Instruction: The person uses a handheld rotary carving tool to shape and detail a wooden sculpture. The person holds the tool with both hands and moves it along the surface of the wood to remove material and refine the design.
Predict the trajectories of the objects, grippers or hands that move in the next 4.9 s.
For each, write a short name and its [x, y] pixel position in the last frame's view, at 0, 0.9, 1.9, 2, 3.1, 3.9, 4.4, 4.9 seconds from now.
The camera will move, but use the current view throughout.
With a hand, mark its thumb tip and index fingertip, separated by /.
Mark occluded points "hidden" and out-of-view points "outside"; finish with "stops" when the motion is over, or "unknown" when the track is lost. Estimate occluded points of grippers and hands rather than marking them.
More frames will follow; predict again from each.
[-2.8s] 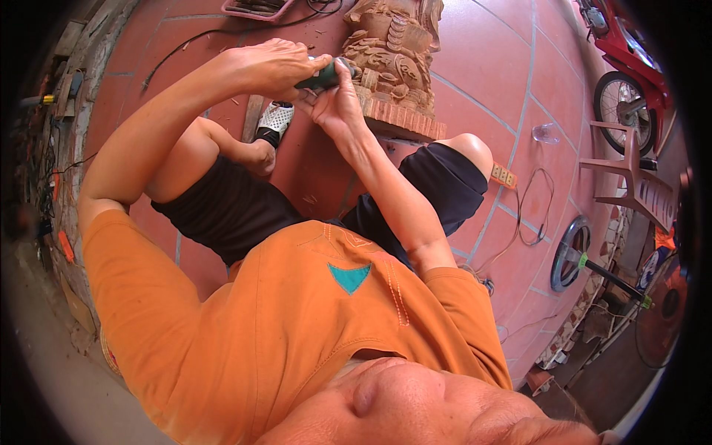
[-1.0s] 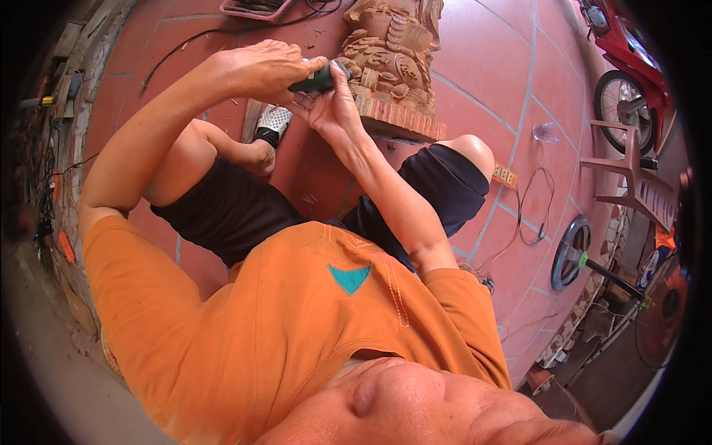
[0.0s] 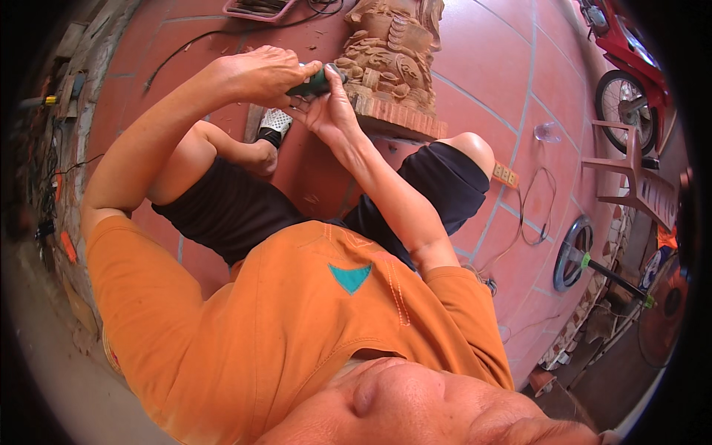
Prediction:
dark green rotary carving tool: [313, 83] [315, 81] [295, 94] [293, 98] [294, 90] [308, 80] [297, 83] [289, 83]
left hand: [288, 106]/[316, 65] [288, 104]/[321, 64] [252, 114]/[298, 73] [249, 116]/[296, 77] [255, 103]/[308, 69] [262, 84]/[323, 61] [254, 86]/[310, 61] [245, 89]/[301, 61]
right hand: [330, 66]/[301, 71] [336, 66]/[307, 71] [318, 83]/[285, 86] [313, 87]/[282, 92] [316, 79]/[283, 83] [331, 71]/[295, 71] [321, 72]/[283, 76] [309, 72]/[272, 79]

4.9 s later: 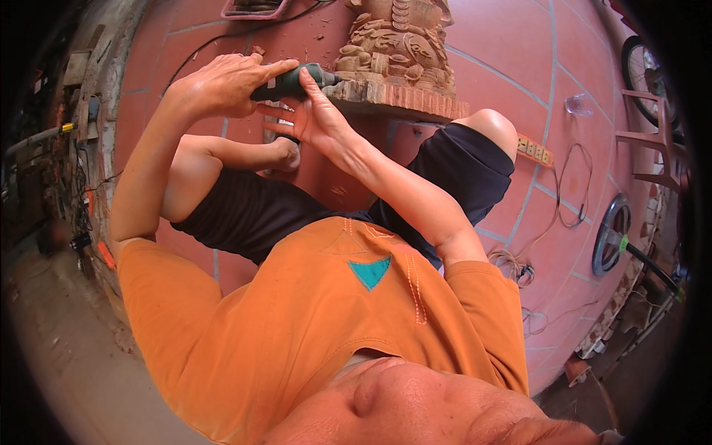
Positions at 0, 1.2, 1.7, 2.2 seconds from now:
dark green rotary carving tool: [289, 82] [309, 78] [297, 66] [271, 23]
left hand: [244, 97]/[297, 58] [289, 110]/[319, 52] [274, 102]/[307, 41] [231, 60]/outside
right hand: [307, 68]/[273, 80] [304, 72]/[286, 77] [291, 73]/[280, 74] [290, 69]/[282, 55]

